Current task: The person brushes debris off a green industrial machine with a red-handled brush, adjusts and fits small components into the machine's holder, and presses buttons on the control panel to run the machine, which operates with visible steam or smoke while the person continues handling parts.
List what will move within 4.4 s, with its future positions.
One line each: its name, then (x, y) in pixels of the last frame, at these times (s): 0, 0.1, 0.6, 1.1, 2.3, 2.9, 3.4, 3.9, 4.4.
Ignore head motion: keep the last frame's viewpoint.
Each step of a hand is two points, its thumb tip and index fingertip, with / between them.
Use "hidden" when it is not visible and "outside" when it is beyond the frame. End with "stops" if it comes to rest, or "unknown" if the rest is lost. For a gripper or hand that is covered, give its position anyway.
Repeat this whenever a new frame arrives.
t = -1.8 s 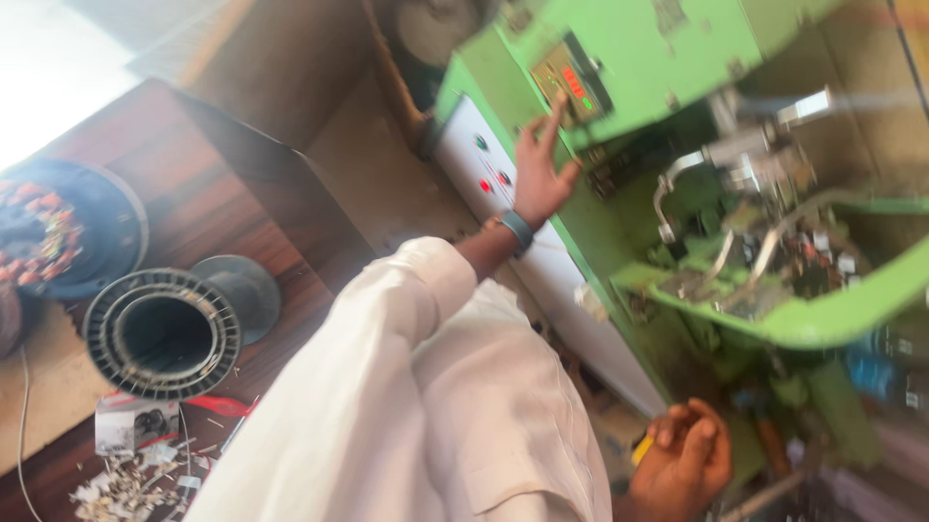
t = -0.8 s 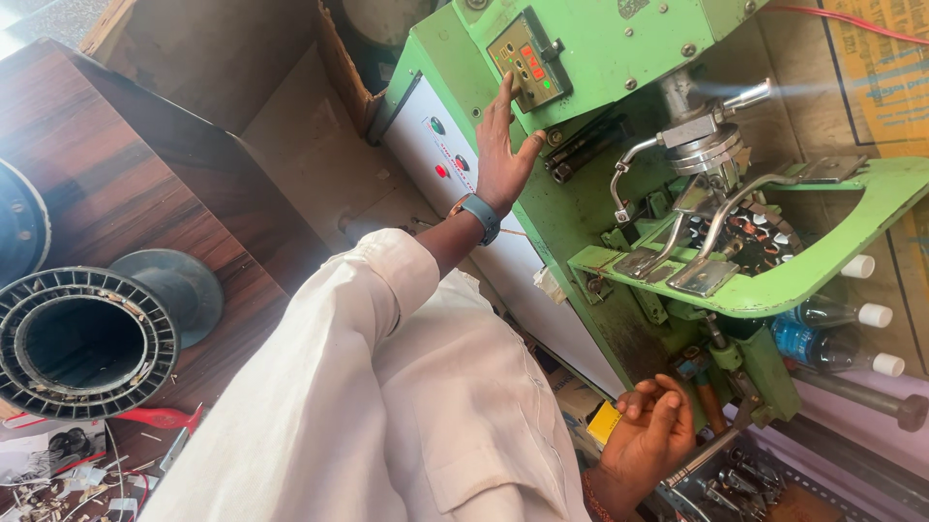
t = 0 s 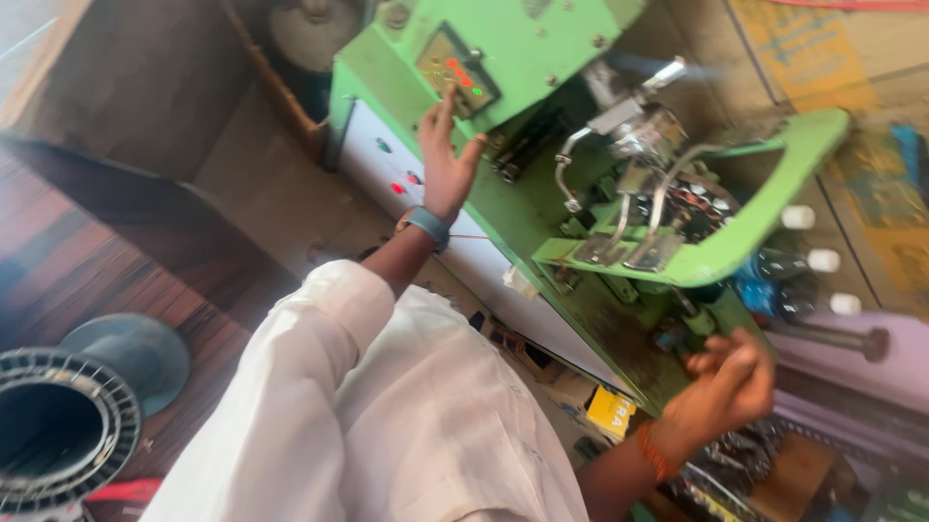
copper-wound fan stator: (688, 207) (688, 207) (693, 202) (692, 205) (698, 201) (702, 201) (698, 199) (692, 192) (696, 189)
left hand: (482, 140)/(449, 83) (482, 140)/(447, 84) (486, 138)/(452, 81) (492, 141)/(451, 80) (478, 129)/(448, 69) (456, 137)/(443, 69) (459, 125)/(441, 67) (457, 122)/(442, 69) (465, 106)/(425, 49)
right hand: (746, 346)/(731, 331) (781, 308)/(764, 295) (760, 179)/(724, 172) (765, 181)/(741, 172) (778, 179)/(757, 168) (780, 185)/(757, 174) (770, 182)/(748, 170) (763, 178)/(740, 167) (760, 176)/(743, 164)

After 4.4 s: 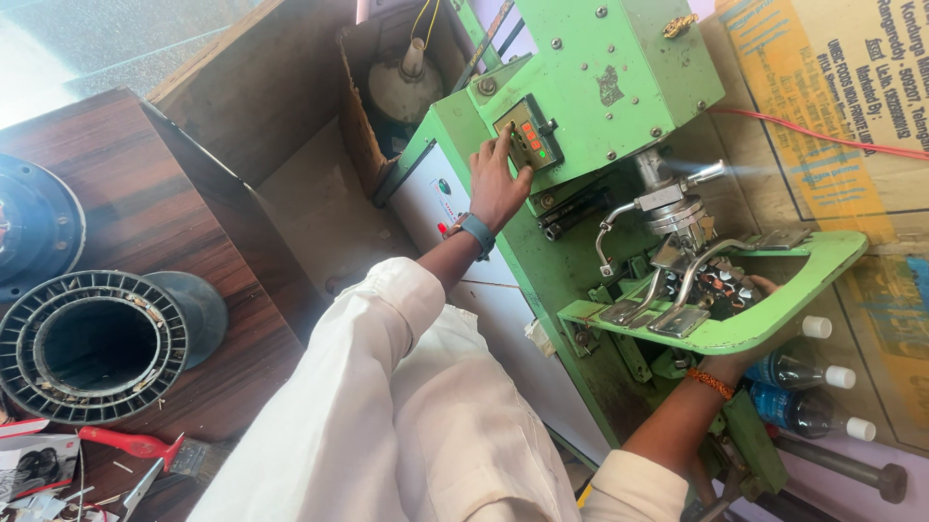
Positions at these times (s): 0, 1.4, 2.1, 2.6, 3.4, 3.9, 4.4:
copper-wound fan stator: (721, 287) (717, 294) (710, 271) (709, 277) (736, 323) stops
left hand: (526, 172)/(504, 120) (488, 266)/(451, 236) (453, 329)/(445, 290) (454, 362)/(467, 353) (468, 362)/(478, 354) (491, 376)/(489, 364) outside
right hand: (782, 291)/(768, 277) (769, 303)/(754, 287) (775, 276)/(754, 262) (766, 275)/(725, 267) outside outside outside

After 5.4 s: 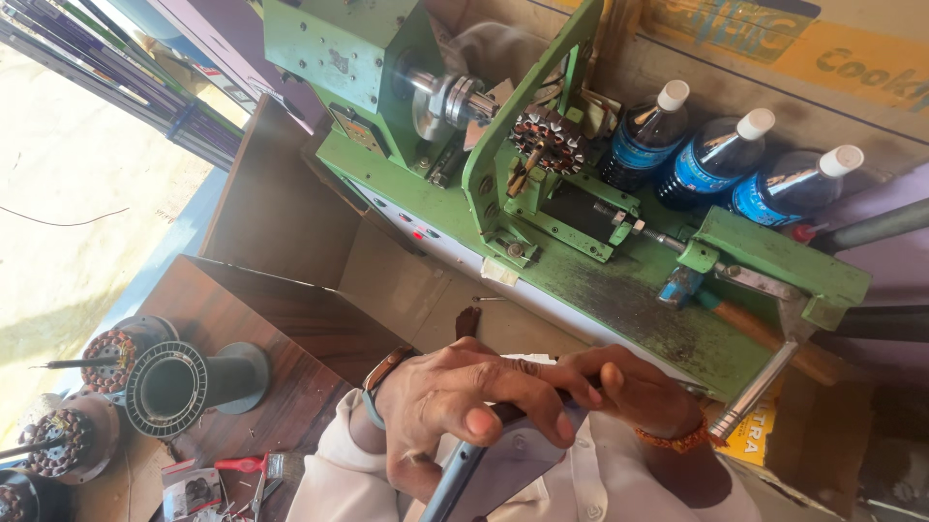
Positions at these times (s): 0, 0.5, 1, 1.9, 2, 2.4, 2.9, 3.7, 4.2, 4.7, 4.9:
black smartphone: (501, 461) (500, 415) (502, 451) hidden hidden hidden hidden hidden hidden hidden hidden
left hand: (472, 500)/(485, 408) (454, 475)/(473, 355) (392, 478)/(433, 338) (691, 336)/(698, 327) (693, 382)/(703, 369) (662, 405)/(672, 395) (642, 411)/(653, 401) (550, 354)/(557, 344) (436, 309)/(433, 312) (452, 318)/(458, 315) (454, 318)/(458, 316)
right hand: (619, 366)/(596, 404) (611, 382)/(561, 362) (610, 403)/(556, 380) (587, 430)/(572, 459) (581, 393)/(544, 416) (617, 369)/(583, 366) (591, 362)/(579, 355) (539, 328)/(535, 322) (587, 264)/(586, 258) (643, 101)/(635, 107) (630, 92)/(603, 97)

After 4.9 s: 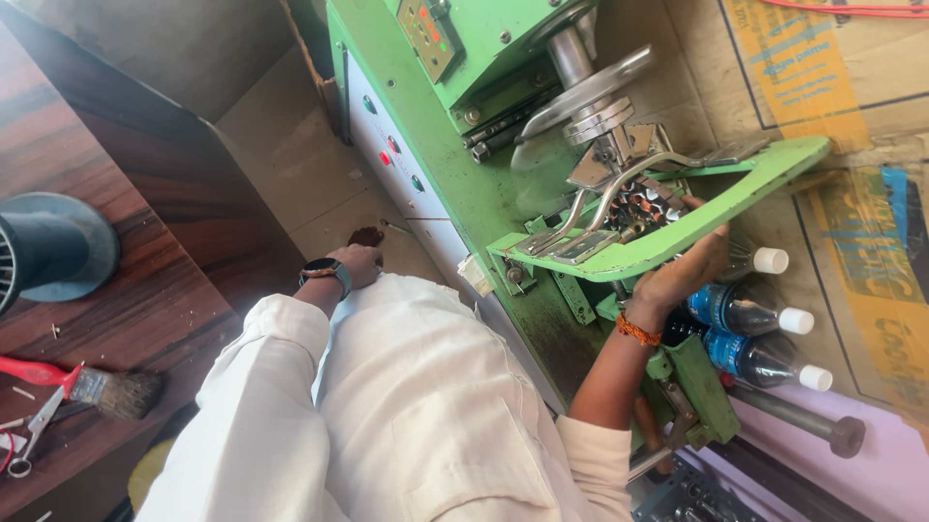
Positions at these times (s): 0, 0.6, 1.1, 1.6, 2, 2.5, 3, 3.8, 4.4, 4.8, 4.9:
chrome rotating winding arm: (586, 93) (586, 93) (586, 93) (586, 93) (586, 93) (586, 93) (630, 80) (576, 94) (587, 93) stops
chrome clamp lever: (650, 463) (650, 463) (650, 463) (650, 463) (650, 463) (650, 463) (650, 463) (642, 472) (670, 444) stops
left hand: (376, 270)/(377, 266) (382, 270)/(382, 267) (375, 271)/(376, 269) (374, 267)/(375, 263) (374, 252)/(373, 250) (355, 96)/(365, 110) (605, 67)/(606, 60) (510, 276)/(538, 241) (536, 280)/(555, 238) stops
right hand: (725, 227)/(691, 200) (678, 215)/(699, 206) (702, 215)/(700, 200) (722, 222)/(699, 198) (719, 233)/(692, 208) (723, 290)/(714, 269) outside/(650, 519) (635, 507)/(611, 505) (814, 432)/(797, 424) (657, 226)/(676, 206) (639, 228)/(670, 206)

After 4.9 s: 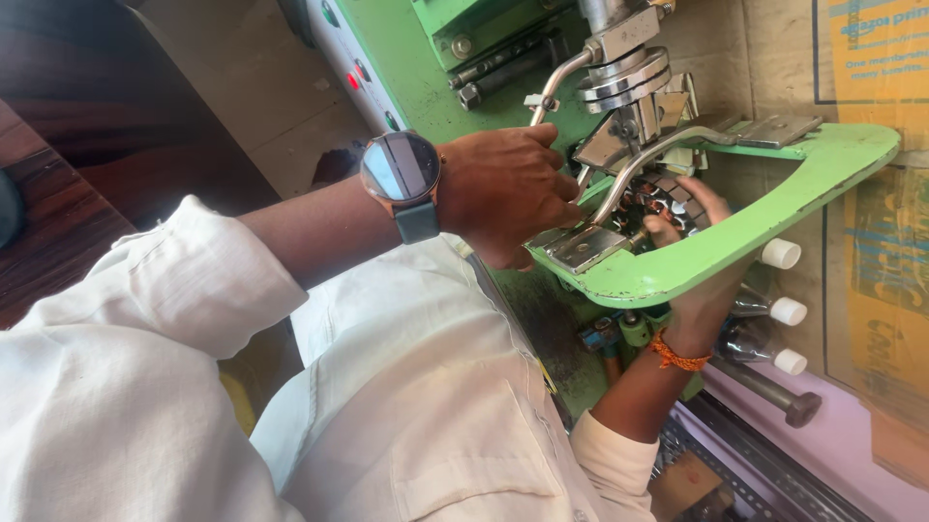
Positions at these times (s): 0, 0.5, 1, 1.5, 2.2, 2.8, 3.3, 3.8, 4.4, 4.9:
chrome clamp lever: (647, 453) (647, 453) (647, 453) (647, 453) (647, 453) (647, 453) (600, 433) hidden hidden hidden
left hand: (517, 269)/(558, 216) (531, 98)/(553, 91) (612, 193)/(621, 181) (611, 192)/(619, 179) (610, 182)/(619, 166) (609, 175)/(611, 167) (604, 181)/(610, 175) (601, 182)/(612, 174) (589, 60)/(600, 30) (544, 67)/(544, 58)
right hand: (644, 211)/(682, 184) (670, 217)/(701, 193) (666, 222)/(690, 202) (664, 222)/(707, 200) (664, 209)/(686, 191) (700, 319)/(720, 304) (594, 449)/(586, 448) (684, 348)/(692, 341) (634, 191)/(669, 166) (630, 192)/(670, 163)

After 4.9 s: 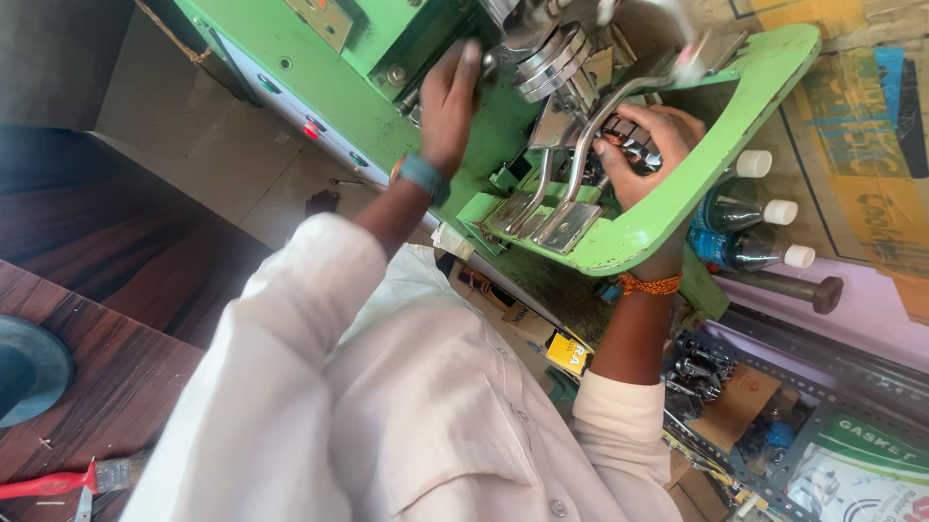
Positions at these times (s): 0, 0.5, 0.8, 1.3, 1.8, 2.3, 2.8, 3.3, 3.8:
copper-wound fan stator: (627, 146) (632, 141) (629, 142) (637, 137) (633, 140) (630, 145) (606, 135) (588, 136) (598, 140)
chrome rotating winding arm: (540, 22) (561, 58) (534, 30) (538, 25) (534, 36) stops
left hand: (484, 62)/(481, 52) (613, 6)/(602, 7) (515, 197)/(511, 186) (514, 225)/(526, 206) (271, 9)/(275, 17) (212, 66)/(210, 71) (296, 116)/(272, 98) (324, 223)/(329, 216) (377, 255)/(376, 256)
right hand: (601, 149)/(628, 112) (604, 147)/(631, 107) (607, 145)/(630, 107) (613, 127)/(631, 111) (607, 135)/(628, 113) (606, 136)/(625, 116) (595, 138)/(612, 109) (592, 156)/(610, 129) (629, 177)/(647, 157)

